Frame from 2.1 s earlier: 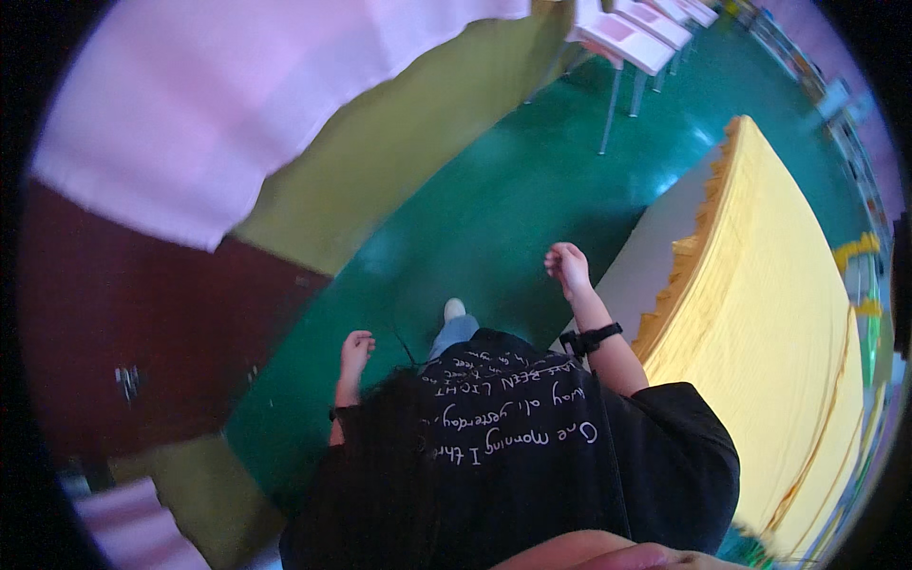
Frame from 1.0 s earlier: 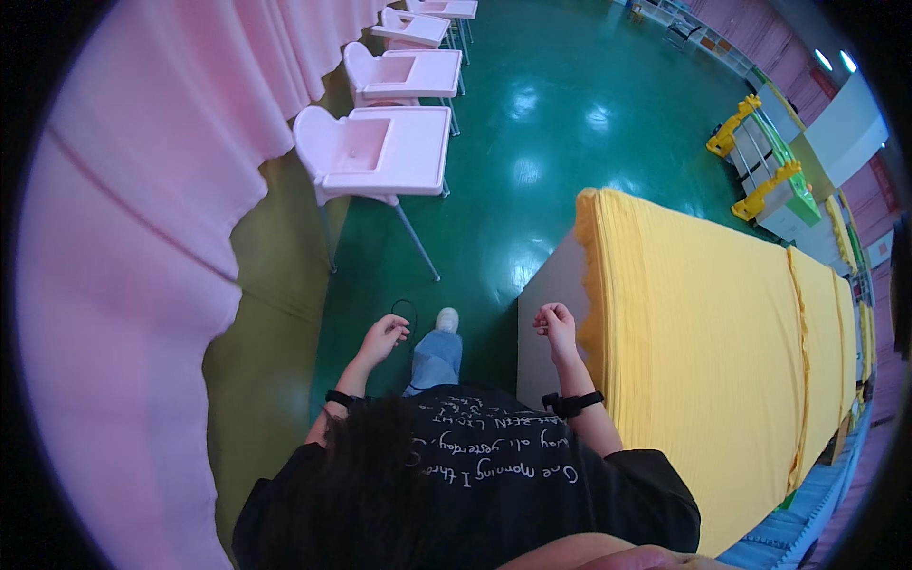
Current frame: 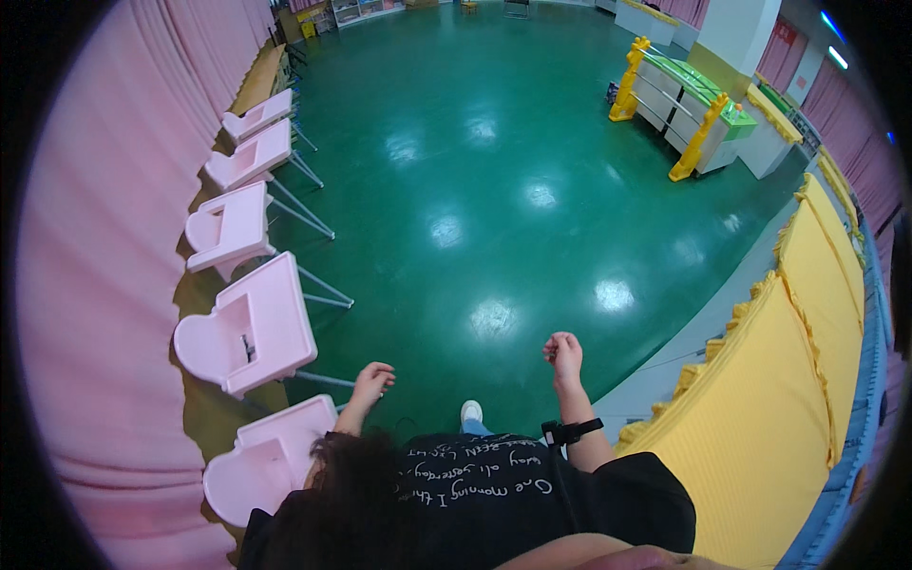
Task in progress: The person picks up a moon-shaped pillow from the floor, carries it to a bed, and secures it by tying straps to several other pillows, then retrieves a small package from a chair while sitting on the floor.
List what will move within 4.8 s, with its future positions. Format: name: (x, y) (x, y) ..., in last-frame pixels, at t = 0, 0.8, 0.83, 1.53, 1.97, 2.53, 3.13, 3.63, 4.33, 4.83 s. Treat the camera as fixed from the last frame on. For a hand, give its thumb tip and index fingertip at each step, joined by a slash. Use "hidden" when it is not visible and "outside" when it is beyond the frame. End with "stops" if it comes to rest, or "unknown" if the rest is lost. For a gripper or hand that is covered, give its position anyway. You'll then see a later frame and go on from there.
left hand: (384, 371)/(388, 368) (375, 214)/(379, 213) (378, 211)/(382, 210) (438, 117)/(441, 117) (429, 99)/(432, 98) (466, 65)/(468, 67) (444, 55)/(445, 55) (472, 34)/(473, 35) (456, 27)/(456, 28) (453, 16)/(454, 16)
right hand: (560, 335)/(557, 337) (525, 171)/(524, 173) (527, 172)/(526, 175) (533, 100)/(532, 102) (521, 69)/(521, 71) (535, 51)/(535, 52) (494, 33)/(493, 34) (499, 24)/(499, 24) (488, 10)/(487, 11) (489, 1)/(489, 2)

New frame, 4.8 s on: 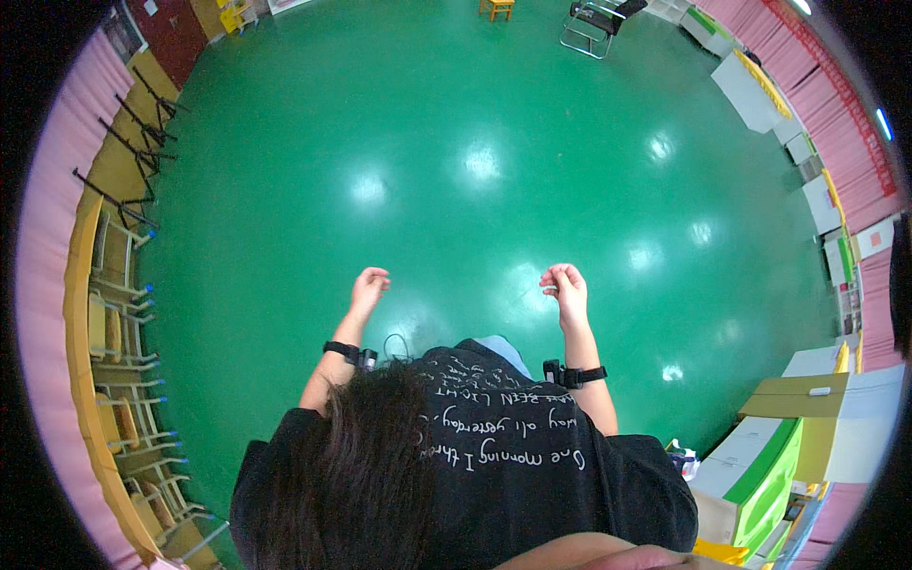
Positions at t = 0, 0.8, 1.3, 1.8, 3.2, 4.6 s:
left hand: (380, 278)/(385, 277) (412, 125)/(416, 124) (403, 63)/(407, 62) (454, 34)/(458, 35) outside outside
right hand: (559, 267)/(554, 270) (505, 104)/(502, 105) (535, 43)/(534, 45) (568, 38)/(569, 41) outside (588, 7)/(587, 8)

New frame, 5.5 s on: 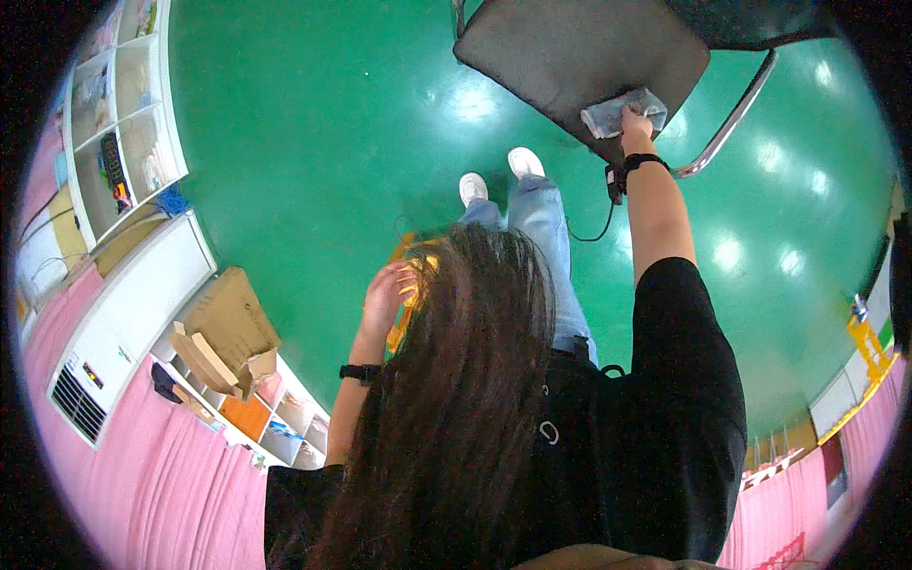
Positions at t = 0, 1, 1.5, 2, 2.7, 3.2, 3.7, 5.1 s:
light blue striped cloth: (623, 113) (600, 219) (614, 220) (607, 254) (564, 304) (589, 318) (660, 299) (612, 188)
left hand: (395, 272)/(403, 265) (456, 198)/(463, 192) (578, 134)/(584, 132) (614, 172)/(619, 175) (634, 217)/(636, 216) (652, 246)/(652, 249) (646, 228)/(647, 229) (634, 206)/(648, 204)
right hand: (613, 107)/(634, 119) (603, 218)/(606, 212) (622, 226)/(627, 227) (608, 257)/(615, 255) (569, 299)/(574, 300) (593, 329)/(597, 329) (676, 294)/(683, 292) (582, 178)/(589, 169)

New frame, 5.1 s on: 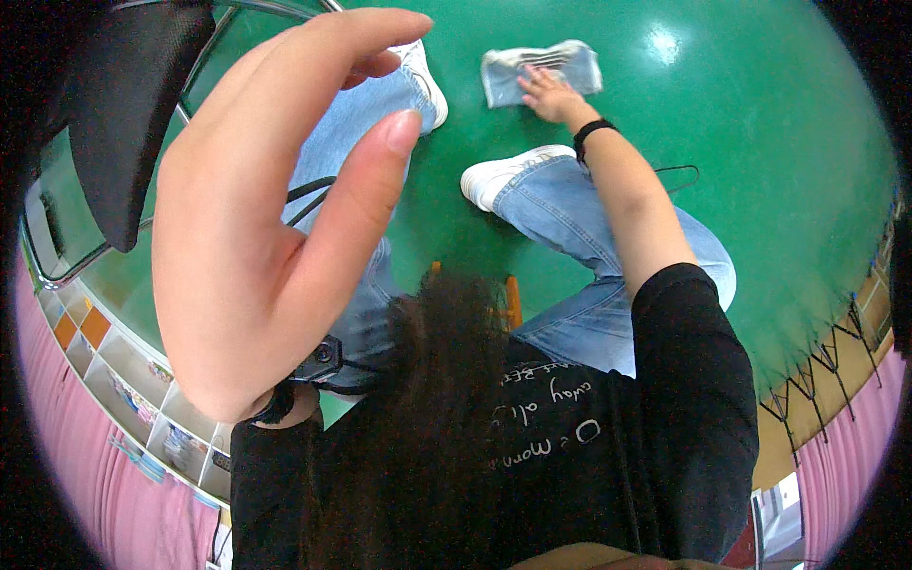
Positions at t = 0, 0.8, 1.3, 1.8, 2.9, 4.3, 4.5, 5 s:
light blue striped cloth: (540, 71) (578, 56) (569, 104) (457, 233) (608, 78) (564, 80) (647, 102) (654, 127)
left hand: (395, 118)/(438, 20) (359, 198)/(437, 76) (519, 152)/(582, 56) (469, 78)/(466, 24) (329, 165)/(355, 96) (376, 184)/(397, 118) (369, 185)/(388, 118) (359, 212)/(382, 140)
right hand: (526, 100)/(520, 82) (525, 70)/(556, 57) (479, 136)/(485, 128) (693, 11)/outside (589, 96)/(601, 74) (556, 103)/(554, 77) (612, 104)/(628, 93) (613, 100)/(632, 122)

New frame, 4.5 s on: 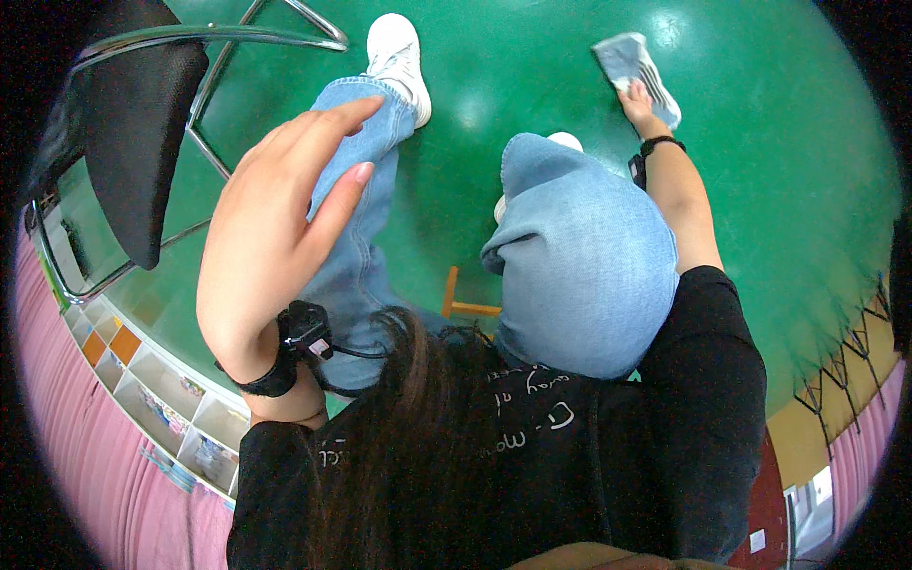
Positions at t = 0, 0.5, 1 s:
light blue striped cloth: (637, 78) (649, 102) (545, 70)
left hand: (363, 166)/(373, 108) (355, 189)/(369, 125) (364, 182)/(387, 117)
right hand: (613, 91)/(628, 79) (614, 87)/(636, 108) (522, 129)/(527, 84)

